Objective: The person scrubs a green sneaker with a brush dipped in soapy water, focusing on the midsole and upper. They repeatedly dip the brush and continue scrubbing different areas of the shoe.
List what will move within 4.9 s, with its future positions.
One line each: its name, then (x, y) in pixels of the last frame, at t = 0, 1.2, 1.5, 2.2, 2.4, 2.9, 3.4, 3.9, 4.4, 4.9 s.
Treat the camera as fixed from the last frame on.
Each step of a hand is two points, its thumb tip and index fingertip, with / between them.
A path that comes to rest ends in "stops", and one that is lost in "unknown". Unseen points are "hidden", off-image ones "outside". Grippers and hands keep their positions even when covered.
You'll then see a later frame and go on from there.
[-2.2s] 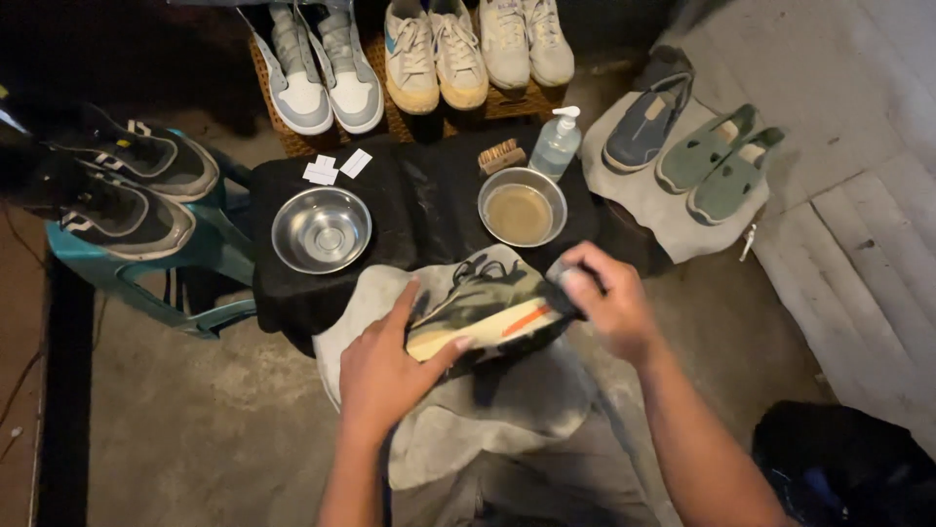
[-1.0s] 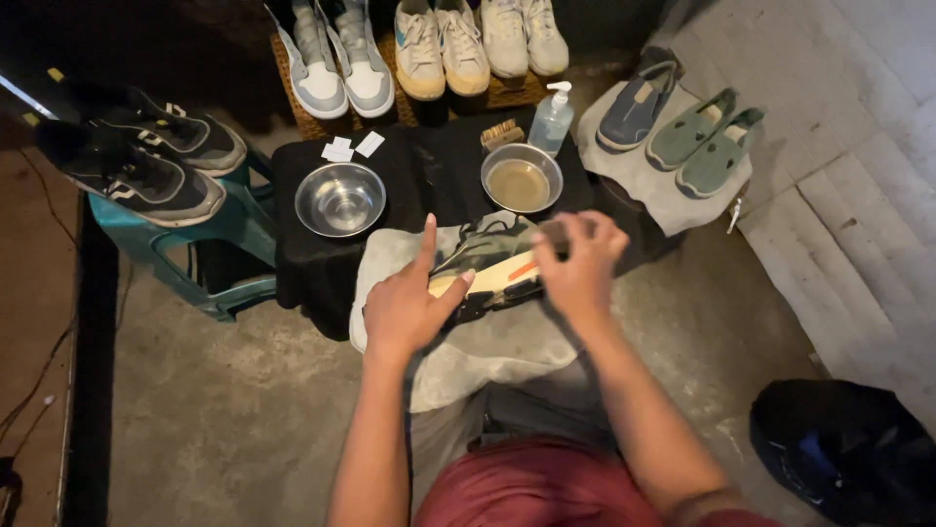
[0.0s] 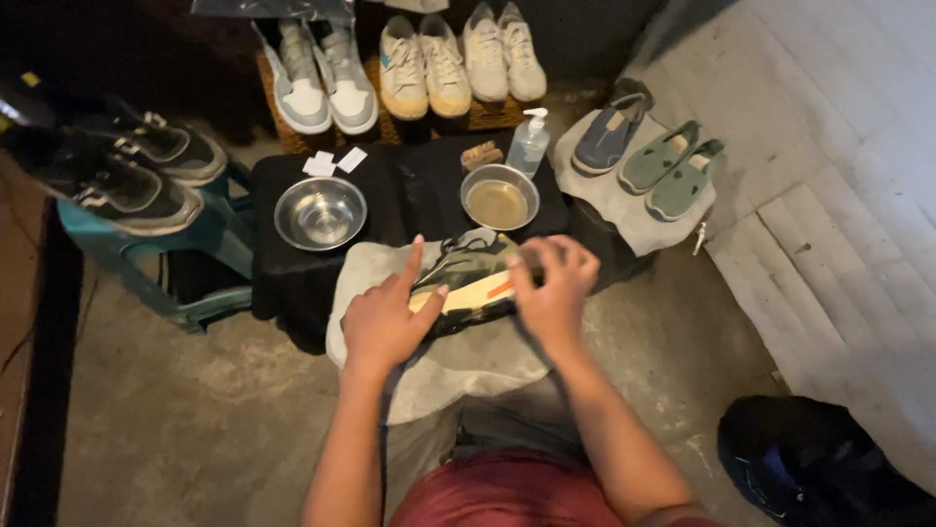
green sneaker with cream midsole: (465, 283) (452, 281) (452, 281) (448, 283) (441, 283) (454, 280) (448, 280) stops
dark scrubbing brush: (537, 262) (512, 269) (530, 265) (517, 270) (480, 289) (488, 281) (491, 278) (501, 270) (502, 273) (485, 281)
right hand: (514, 264)/(528, 251) (487, 276)/(503, 259) (512, 270)/(523, 248) (494, 274)/(506, 253) (448, 311)/(456, 282) (461, 299)/(467, 273) (468, 294)/(477, 268) (471, 290)/(483, 263) (476, 291)/(482, 261) (460, 299)/(466, 269)

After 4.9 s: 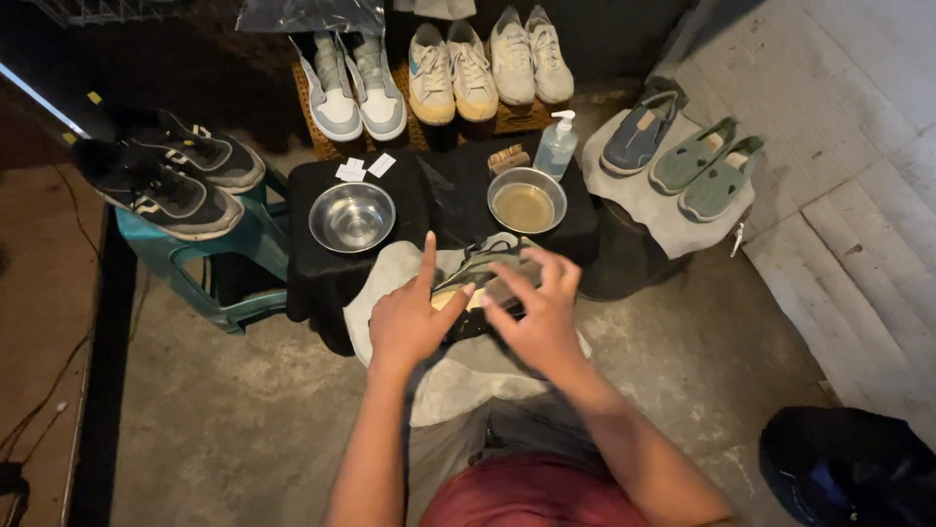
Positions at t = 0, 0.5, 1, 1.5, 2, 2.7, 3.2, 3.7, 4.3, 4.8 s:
dark scrubbing brush: (512, 284) (506, 288) (507, 289) (524, 286) (535, 276) (535, 276) (529, 275) (509, 294) (512, 295) (539, 283)
left hand: (475, 293)/(433, 237) (476, 292)/(435, 241) (471, 293)/(430, 243) (475, 305)/(446, 248) (476, 302)/(446, 247) (471, 303)/(458, 276) (455, 300)/(460, 282) (466, 302)/(458, 283) stops
right hand: (486, 301)/(493, 272) (483, 301)/(488, 274) (483, 304)/(487, 274) (498, 303)/(505, 271) (511, 295)/(515, 268) (510, 286)/(520, 263) (504, 288)/(513, 265) (483, 311)/(489, 284) (487, 312)/(493, 283) (511, 289)/(523, 270)

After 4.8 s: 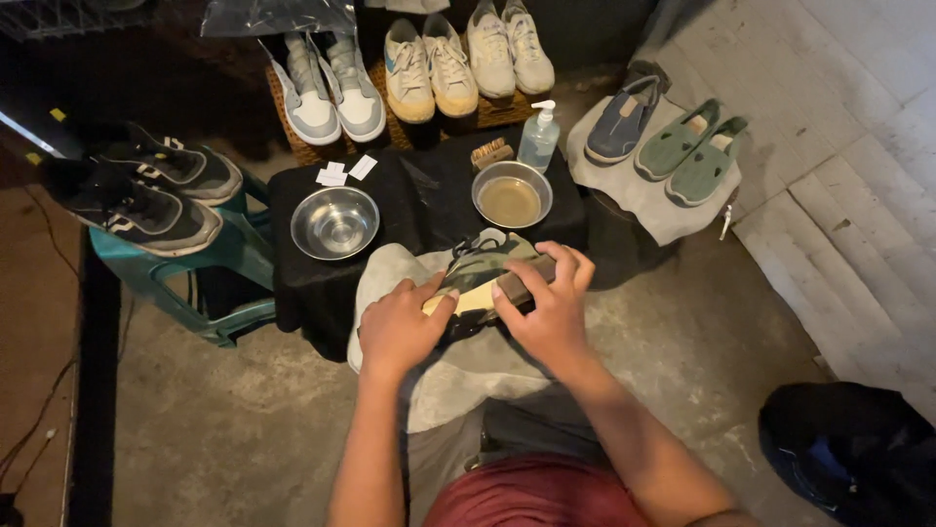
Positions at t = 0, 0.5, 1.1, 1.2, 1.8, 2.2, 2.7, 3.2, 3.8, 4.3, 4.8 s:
dark scrubbing brush: (525, 280) (518, 277) (511, 279) (495, 294) (526, 273) (504, 283) (544, 267) (557, 260) (518, 271) (547, 266) (535, 272)
right hand: (497, 287)/(508, 267) (491, 290)/(499, 270) (483, 295)/(486, 262) (470, 313)/(471, 275) (500, 281)/(505, 260) (474, 292)/(485, 270) (516, 269)/(532, 251) (532, 258)/(543, 243) (489, 279)/(499, 256) (518, 267)/(530, 247) (506, 274)/(517, 253)

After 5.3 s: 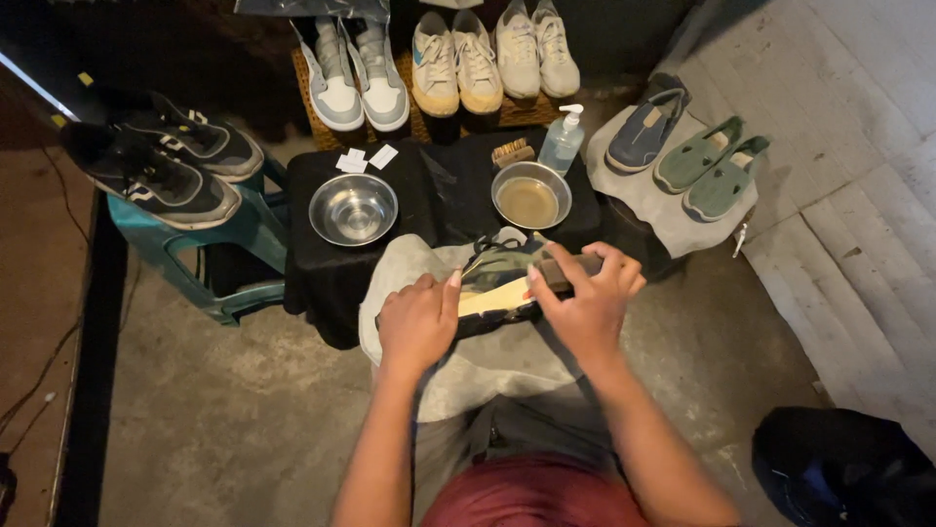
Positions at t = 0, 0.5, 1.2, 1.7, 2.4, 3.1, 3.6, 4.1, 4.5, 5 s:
green sneaker with cream midsole: (493, 285) (489, 288) (481, 289) (475, 288) (480, 286) (470, 291) (493, 288) (505, 287) stops
dark scrubbing brush: (566, 271) (549, 280) (496, 281) (476, 291) (435, 298) (502, 292) (568, 268) (546, 286) (521, 304) (550, 282)
left hand: (459, 282)/(449, 301) (454, 284)/(450, 280) (435, 270)/(442, 246) (381, 344)/(401, 269) (371, 352)/(373, 272) (385, 354)/(391, 281) (447, 304)/(416, 282) (469, 304)/(440, 259) (452, 291)/(430, 267) (452, 298)/(431, 276)
right hand: (534, 271)/(551, 251) (515, 285)/(529, 259) (460, 293)/(475, 267) (443, 316)/(460, 276) (405, 323)/(410, 285) (475, 306)/(485, 279) (546, 272)/(560, 260) (520, 292)/(522, 274) (488, 313)/(496, 289) (526, 279)/(536, 265)

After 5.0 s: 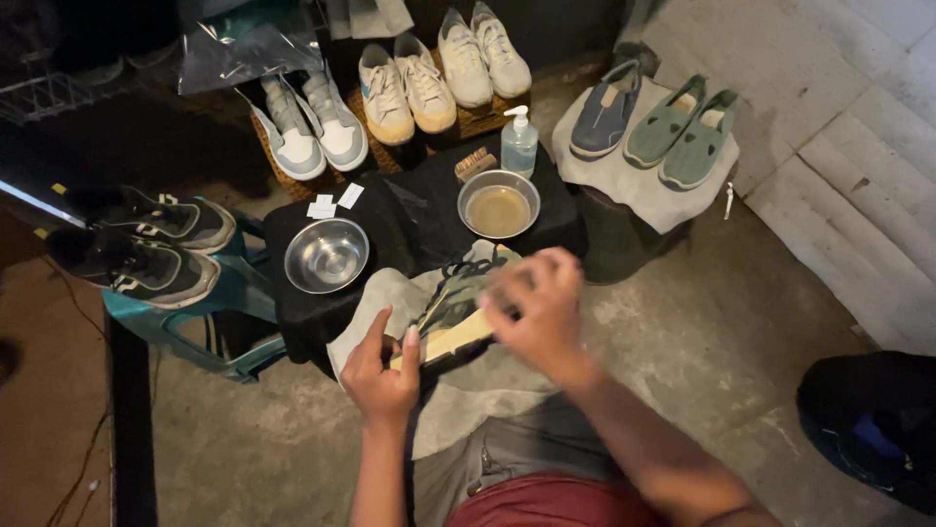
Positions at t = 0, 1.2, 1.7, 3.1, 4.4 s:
dark scrubbing brush: (510, 294) (491, 323) (514, 297) (554, 275) (507, 322)
left hand: (413, 330)/(389, 312) (407, 337)/(384, 317) (401, 336)/(383, 319) (394, 340)/(382, 323) (396, 328)/(375, 311)
right hand: (487, 296)/(492, 281) (464, 334)/(464, 307) (489, 301)/(494, 279) (532, 271)/(540, 255) (475, 339)/(476, 315)

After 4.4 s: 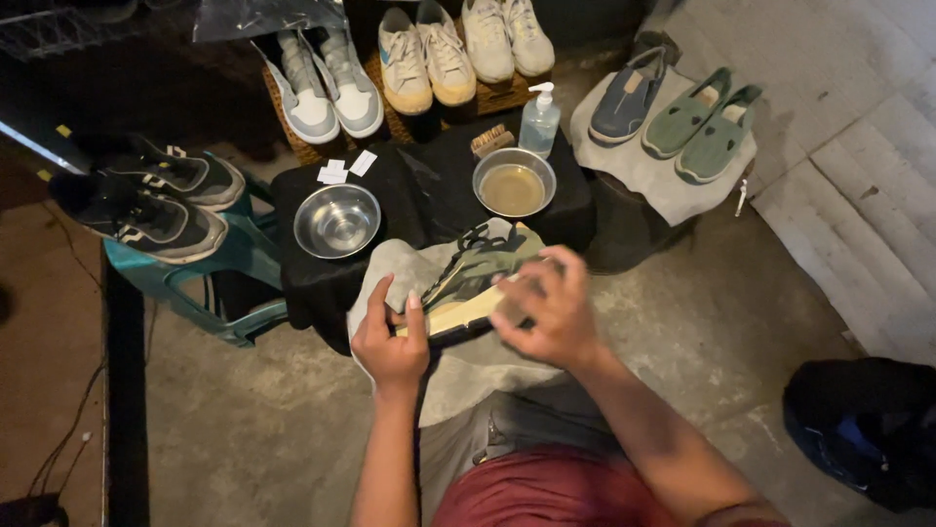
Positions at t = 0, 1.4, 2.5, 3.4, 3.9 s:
green sneaker with cream midsole: (475, 285) (481, 284) (446, 295) (449, 292) (441, 293)
dark scrubbing brush: (522, 299) (554, 263) (497, 286) (405, 320) (448, 302)
left hand: (412, 297)/(392, 278) (436, 297)/(419, 268) (381, 374)/(378, 289) (360, 348)/(357, 291) (352, 349)/(358, 293)
right hand: (489, 313)/(493, 289) (529, 256)/(546, 230) (467, 311)/(473, 267) (382, 347)/(381, 314) (422, 315)/(419, 292)

